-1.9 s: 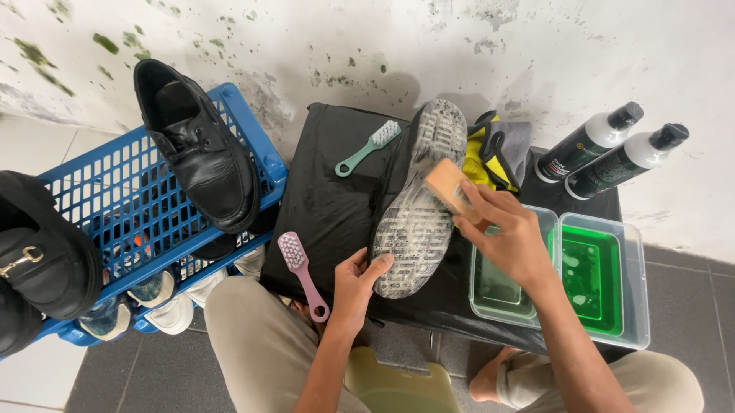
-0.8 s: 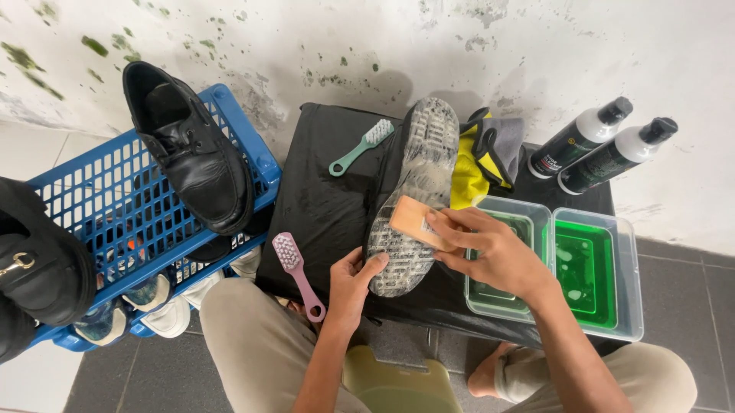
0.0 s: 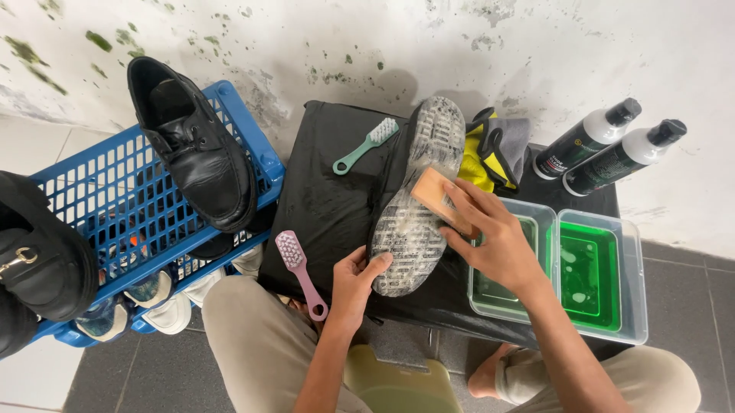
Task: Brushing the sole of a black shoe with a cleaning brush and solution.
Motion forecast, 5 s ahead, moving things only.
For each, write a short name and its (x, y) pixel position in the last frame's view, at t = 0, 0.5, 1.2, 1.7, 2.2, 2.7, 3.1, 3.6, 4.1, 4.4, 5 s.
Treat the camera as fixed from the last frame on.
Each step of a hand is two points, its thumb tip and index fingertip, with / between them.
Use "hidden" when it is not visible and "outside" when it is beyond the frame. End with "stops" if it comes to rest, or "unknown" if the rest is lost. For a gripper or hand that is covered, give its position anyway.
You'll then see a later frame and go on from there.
wooden cleaning brush: (443, 201) (428, 222) (436, 224) (420, 248) (422, 246) (432, 226) (435, 218) (427, 234) (429, 223) (435, 206) (443, 200)
right hand: (445, 228)/(444, 185) (433, 251)/(427, 214) (439, 247)/(448, 208) (431, 274)/(422, 241) (436, 270)/(421, 235) (443, 252)/(439, 217) (445, 241)/(440, 205) (440, 259)/(434, 222) (438, 247)/(439, 202) (439, 233)/(449, 192) (444, 230)/(458, 190)

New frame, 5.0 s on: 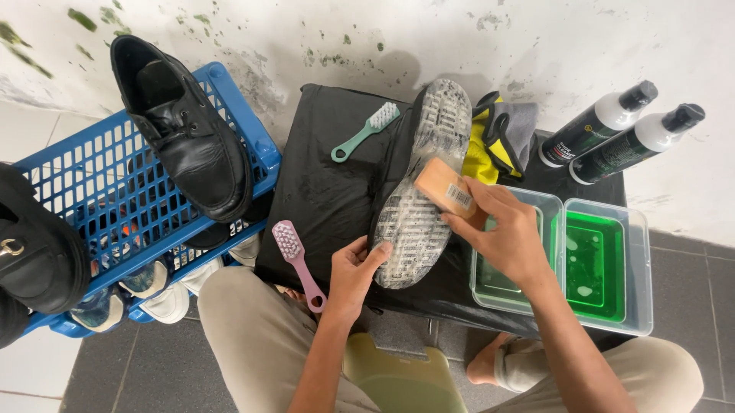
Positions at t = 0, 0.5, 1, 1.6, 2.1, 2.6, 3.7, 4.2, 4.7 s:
wooden cleaning brush: (448, 189) (438, 205) (441, 188) (452, 178) (448, 180) (454, 179) (429, 204) (444, 179) (420, 206)
left hand: (392, 242)/(386, 232) (388, 231)/(383, 231) (413, 221)/(393, 222) (395, 235)/(385, 236) (400, 231)/(385, 233) (394, 234)/(383, 236) (396, 234)/(386, 239) (401, 230)/(389, 236) (394, 233)/(385, 238)
right hand: (448, 221)/(464, 179) (443, 234)/(449, 191) (441, 214)/(459, 173) (454, 206)/(464, 166) (457, 213)/(457, 174) (455, 211)/(461, 174) (441, 231)/(440, 193) (446, 211)/(458, 175) (432, 234)/(428, 201)

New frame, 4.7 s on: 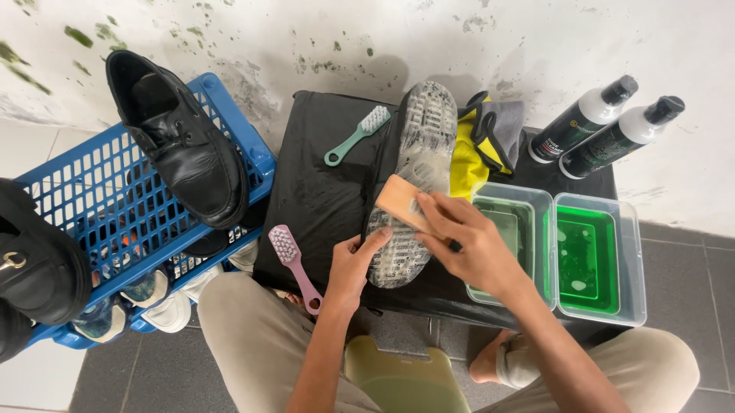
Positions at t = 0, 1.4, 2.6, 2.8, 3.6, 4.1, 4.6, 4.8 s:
wooden cleaning brush: (408, 205) (417, 197) (445, 175) (466, 164) (454, 191) (445, 165) (444, 132) (426, 171)
right hand: (422, 233)/(416, 200) (421, 227)/(426, 196) (447, 206)/(453, 169) (461, 191)/(476, 156) (460, 224)/(464, 186) (451, 192)/(453, 163) (447, 162)/(452, 133) (435, 192)/(430, 166)

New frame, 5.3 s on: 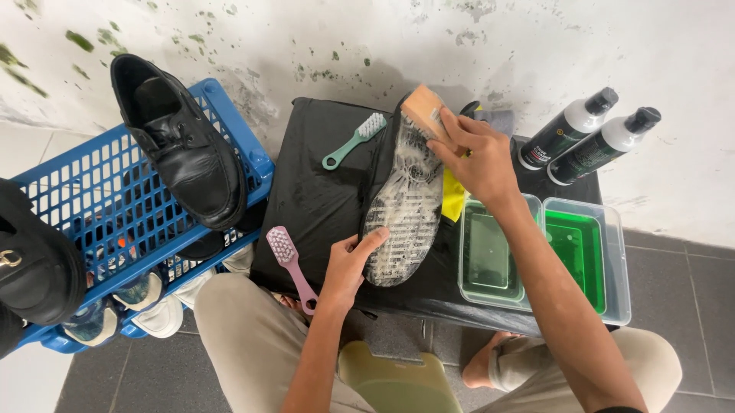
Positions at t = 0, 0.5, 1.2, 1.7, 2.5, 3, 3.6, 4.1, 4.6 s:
wooden cleaning brush: (431, 117) (444, 144) (433, 227) (450, 241) (425, 245) (411, 281) (417, 259) (425, 238) (415, 223)
left hand: (383, 234)/(373, 238) (382, 235)/(370, 238) (377, 231)/(374, 242) (378, 225)/(362, 247) (373, 223)/(385, 229) (378, 228)/(384, 240) (375, 225)/(361, 228) (373, 236)/(376, 245) (391, 242)/(373, 228)
right hand: (434, 145)/(442, 116) (440, 174)/(453, 144) (436, 258)/(438, 223) (457, 271)/(462, 237) (434, 277)/(435, 239) (438, 298)/(419, 258) (437, 279)/(424, 250) (439, 260)/(437, 222) (417, 244)/(416, 202)

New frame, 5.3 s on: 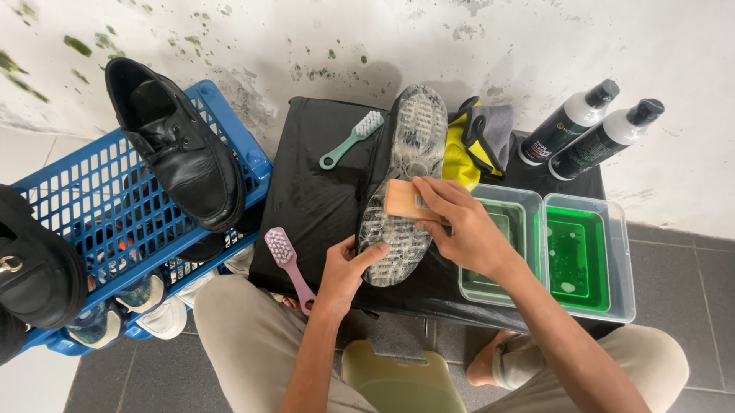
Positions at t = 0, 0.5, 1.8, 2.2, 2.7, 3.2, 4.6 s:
wooden cleaning brush: (413, 201) (429, 116) (421, 232) (425, 199) (396, 218) (396, 232) (416, 249)
left hand: (389, 246)/(368, 230) (389, 248)/(370, 232) (392, 252)/(374, 237) (397, 254)/(376, 231) (395, 283)/(375, 234) (375, 253)/(377, 230) (390, 263)/(382, 231)
right hand: (419, 221)/(415, 180) (430, 142)/(438, 101) (434, 254)/(420, 218) (431, 229)/(431, 192) (406, 242)/(402, 217) (411, 255)/(400, 224) (440, 263)/(425, 232)

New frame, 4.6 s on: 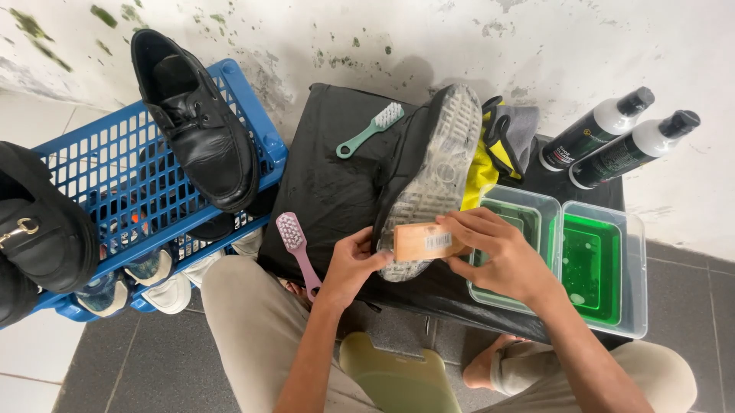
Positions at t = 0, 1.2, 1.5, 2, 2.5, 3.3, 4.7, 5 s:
wooden cleaning brush: (427, 241) (442, 232) (438, 256) (440, 216) (433, 227) (438, 211) (482, 151) (457, 162)
left hand: (399, 253)/(393, 222) (381, 240)/(377, 227) (378, 239)/(375, 226) (375, 238)/(371, 227) (383, 238)/(376, 227) (375, 242)/(373, 231) (379, 244)/(380, 231) (380, 243)/(381, 231)
right hand: (451, 257)/(438, 225) (461, 256)/(451, 224) (466, 261)/(443, 226) (447, 234)/(451, 193) (443, 248)/(441, 207) (446, 238)/(453, 192) (480, 176)/(497, 147) (460, 193)/(472, 158)

